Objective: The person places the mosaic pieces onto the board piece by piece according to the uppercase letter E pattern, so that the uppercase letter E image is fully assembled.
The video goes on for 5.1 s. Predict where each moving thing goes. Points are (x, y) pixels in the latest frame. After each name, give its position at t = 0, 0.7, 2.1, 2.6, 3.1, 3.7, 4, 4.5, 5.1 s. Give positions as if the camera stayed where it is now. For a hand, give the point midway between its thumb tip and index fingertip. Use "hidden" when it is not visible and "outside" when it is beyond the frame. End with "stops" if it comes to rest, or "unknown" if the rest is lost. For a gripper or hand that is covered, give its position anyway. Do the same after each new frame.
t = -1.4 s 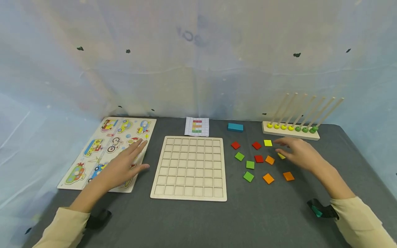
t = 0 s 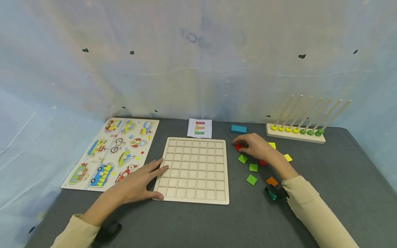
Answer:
red square tile: (238, 147) (231, 146) (185, 149) stops
right hand: (234, 147) (226, 142) (180, 145) (181, 146) (191, 143) (226, 141) (243, 140) (258, 146) (254, 146)

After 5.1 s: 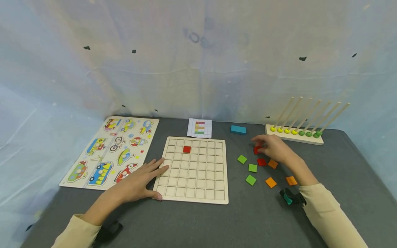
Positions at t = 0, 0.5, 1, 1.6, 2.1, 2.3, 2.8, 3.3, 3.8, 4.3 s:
red square tile: (257, 150) (253, 148) (236, 146) (209, 148) (195, 149) stops
right hand: (254, 146) (250, 143) (231, 143) (204, 145) (190, 146) (189, 146) (190, 147) (210, 147) (246, 154) (257, 160)

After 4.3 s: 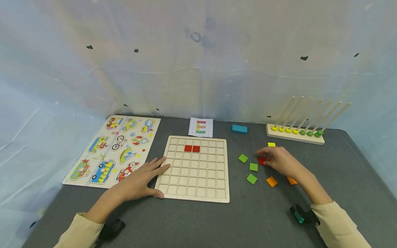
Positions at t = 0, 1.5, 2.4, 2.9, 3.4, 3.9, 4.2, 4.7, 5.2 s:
red square tile: (262, 161) (247, 152) (219, 149) (207, 147) (204, 149) stops
right hand: (258, 159) (242, 149) (214, 146) (202, 145) (198, 146) (203, 146) (223, 146) (261, 144) (266, 146)

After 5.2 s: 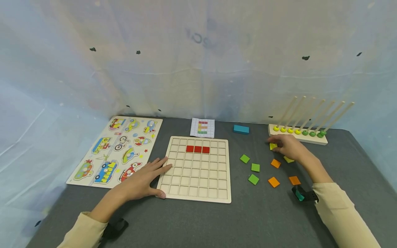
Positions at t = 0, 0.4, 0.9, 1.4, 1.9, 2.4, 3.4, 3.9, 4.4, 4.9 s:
yellow square tile: (273, 146) (272, 149) (262, 148) (250, 148) (231, 148) (215, 148) (187, 156) stops
right hand: (268, 146) (266, 146) (259, 145) (246, 144) (226, 144) (211, 145) (180, 152) (182, 152) (183, 154) (203, 156)

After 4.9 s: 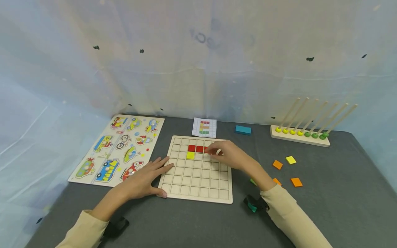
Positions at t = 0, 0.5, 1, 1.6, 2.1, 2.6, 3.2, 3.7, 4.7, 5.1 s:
orange square tile: (277, 165) (277, 165) (277, 165) (277, 165) (275, 165) (264, 159) (245, 158) (234, 157) (192, 160) (189, 163)
right hand: (205, 156) (240, 157) (271, 159) (273, 164) (271, 161) (259, 156) (240, 154) (229, 155) (187, 158) (183, 161)

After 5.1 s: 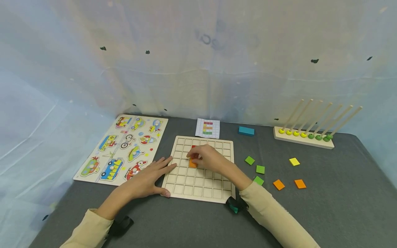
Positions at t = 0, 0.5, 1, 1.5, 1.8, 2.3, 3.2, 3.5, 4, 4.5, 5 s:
orange square tile: (279, 185) (279, 185) (279, 185) (279, 185) (279, 185) (278, 185) (278, 180) (274, 175) (257, 167) (239, 163) (216, 162)
right hand: (186, 161) (186, 161) (202, 160) (238, 162) (258, 168) (273, 184) (272, 176) (268, 170) (251, 163) (233, 159) (209, 158)

